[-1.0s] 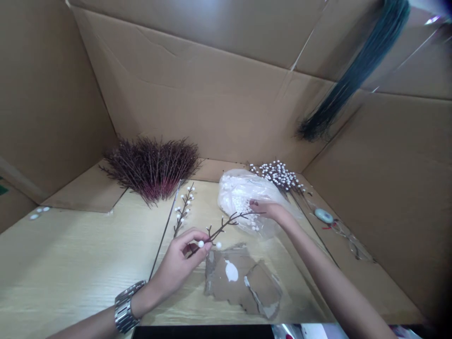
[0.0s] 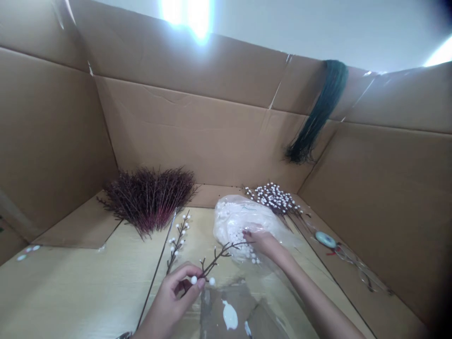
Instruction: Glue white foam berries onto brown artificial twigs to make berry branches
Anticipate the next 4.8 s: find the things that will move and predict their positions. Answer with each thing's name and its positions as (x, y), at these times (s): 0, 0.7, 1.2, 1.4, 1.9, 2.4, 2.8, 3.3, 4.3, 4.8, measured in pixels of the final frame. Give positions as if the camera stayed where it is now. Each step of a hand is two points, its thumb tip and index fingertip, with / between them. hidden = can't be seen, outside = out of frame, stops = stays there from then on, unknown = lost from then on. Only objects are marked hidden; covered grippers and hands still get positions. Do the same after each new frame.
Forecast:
brown artificial twig with white berries: (215, 259) (214, 255) (221, 272) (223, 279) (219, 294) (213, 286) (214, 281) (202, 259) (198, 261) (192, 252)
white foam berry: (212, 281) (210, 277) (211, 300) (212, 307) hidden hidden hidden hidden hidden hidden
white foam berry: hidden hidden hidden hidden hidden hidden hidden (217, 271) (203, 274) (197, 266)
left hand: (205, 277)/(205, 282) (206, 275)/(204, 280) (212, 297)/(205, 302) (211, 306)/(207, 303) (196, 268)/(216, 293) (210, 302)/(206, 299) (210, 298)/(204, 298) (201, 273)/(197, 281) (198, 273)/(196, 278) (192, 267)/(193, 267)
right hand: (241, 237)/(241, 231) (238, 233)/(238, 232) (253, 251)/(247, 249) (260, 257)/(252, 256) (248, 255)/(248, 264) (235, 244)/(237, 250) (233, 242)/(235, 244) (215, 270)/(215, 266) (205, 276)/(201, 269) (201, 268)/(196, 262)

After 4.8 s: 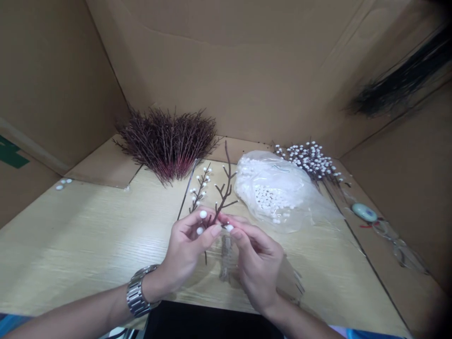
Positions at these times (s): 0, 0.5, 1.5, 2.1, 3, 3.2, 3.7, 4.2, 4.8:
brown artificial twig with white berries: (219, 209) (217, 210) (221, 208) (235, 219) (233, 220) (234, 220) (234, 222) (237, 227) (242, 235)
white foam berry: (229, 227) (227, 226) (226, 225) (236, 238) (235, 237) (236, 237) (235, 239) (237, 245) (241, 255)
white foam berry: hidden hidden hidden hidden hidden hidden hidden (275, 240) (247, 251)
left hand: (220, 224)/(220, 224) (219, 224)/(215, 227) (220, 222)/(217, 224) (231, 234)/(227, 237) (229, 235)/(228, 234) (229, 235)/(228, 235) (230, 235)/(226, 239) (234, 240)/(228, 244) (236, 250)/(229, 250)
right hand: (231, 228)/(229, 224) (229, 225)/(223, 224) (263, 221)/(257, 212) (275, 201)/(276, 197) unknown

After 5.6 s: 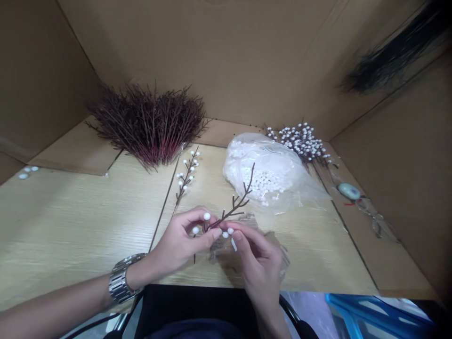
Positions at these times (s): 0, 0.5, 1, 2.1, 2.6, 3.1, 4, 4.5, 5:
brown artificial twig with white berries: (227, 215) (228, 213) (231, 217) (229, 215) (222, 205) (218, 188) hidden (390, 216) (345, 171)
white foam berry: (230, 231) (229, 230) (231, 234) (230, 232) (223, 221) hidden hidden hidden hidden
left hand: (220, 230)/(214, 231) (221, 228)/(216, 230) (222, 232)/(217, 234) (224, 231)/(216, 238) (224, 219)/(218, 219) (225, 203)/(216, 206) unknown
right hand: (234, 230)/(226, 226) (232, 230)/(225, 224) (281, 198)/(274, 194) unknown

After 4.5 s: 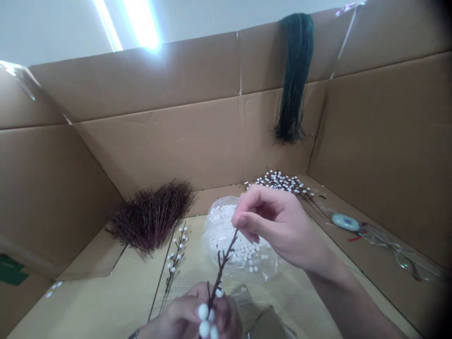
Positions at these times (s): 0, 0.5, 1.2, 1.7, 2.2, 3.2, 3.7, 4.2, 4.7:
brown artificial twig with white berries: (218, 277) (210, 247) (211, 246) (194, 238) (183, 236) (185, 238) stops
white foam berry: hidden hidden hidden hidden (193, 237) (184, 246) stops
right hand: (224, 219)/(239, 225) (216, 212)/(226, 224) (210, 213)/(217, 224) (215, 207)/(207, 204) (195, 240)/(187, 238) (190, 248)/(177, 247) (192, 246)/(178, 245) (190, 246)/(178, 242) (191, 248)/(177, 249)

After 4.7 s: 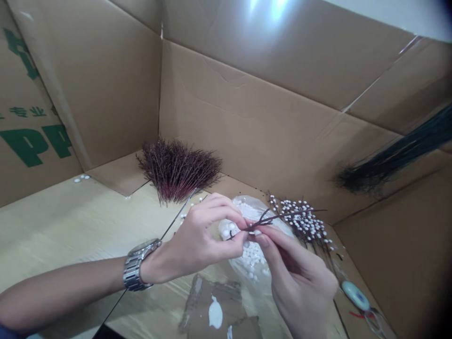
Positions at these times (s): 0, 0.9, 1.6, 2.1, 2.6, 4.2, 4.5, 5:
brown artificial twig with white berries: (254, 225) (255, 230) (254, 230) (242, 204) (241, 203) (254, 231) (258, 235) (264, 234)
left hand: (243, 233)/(248, 232) (244, 237)/(251, 238) (246, 233)/(251, 237) (237, 212)/(238, 212) (236, 209)/(236, 211) (248, 238)/(247, 241) (248, 240)/(250, 245) (248, 234)/(252, 240)
right hand: (258, 237)/(253, 232) (258, 242)/(254, 235) (256, 239)/(252, 235) (274, 231)/(263, 222) (319, 234)/(320, 278) (275, 240)/(269, 243) (363, 254)/(342, 247) (345, 231)/(330, 239)

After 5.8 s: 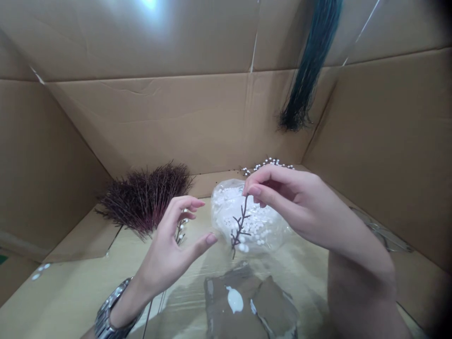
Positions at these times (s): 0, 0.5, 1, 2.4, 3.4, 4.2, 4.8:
brown artificial twig with white berries: (239, 229) (235, 238) (223, 236) (195, 226) (182, 224) stops
white foam berry: hidden hidden hidden (209, 213) (189, 223) (187, 223) (184, 224)
left hand: (213, 231)/(203, 207) (226, 245)/(224, 231) (225, 242)/(223, 239) (194, 229)/(193, 230) (183, 233)/(180, 238) stops
right hand: (248, 187)/(248, 199) (237, 197)/(235, 209) (231, 206)/(228, 214) (211, 217)/(201, 210) (197, 226)/(176, 217) stops

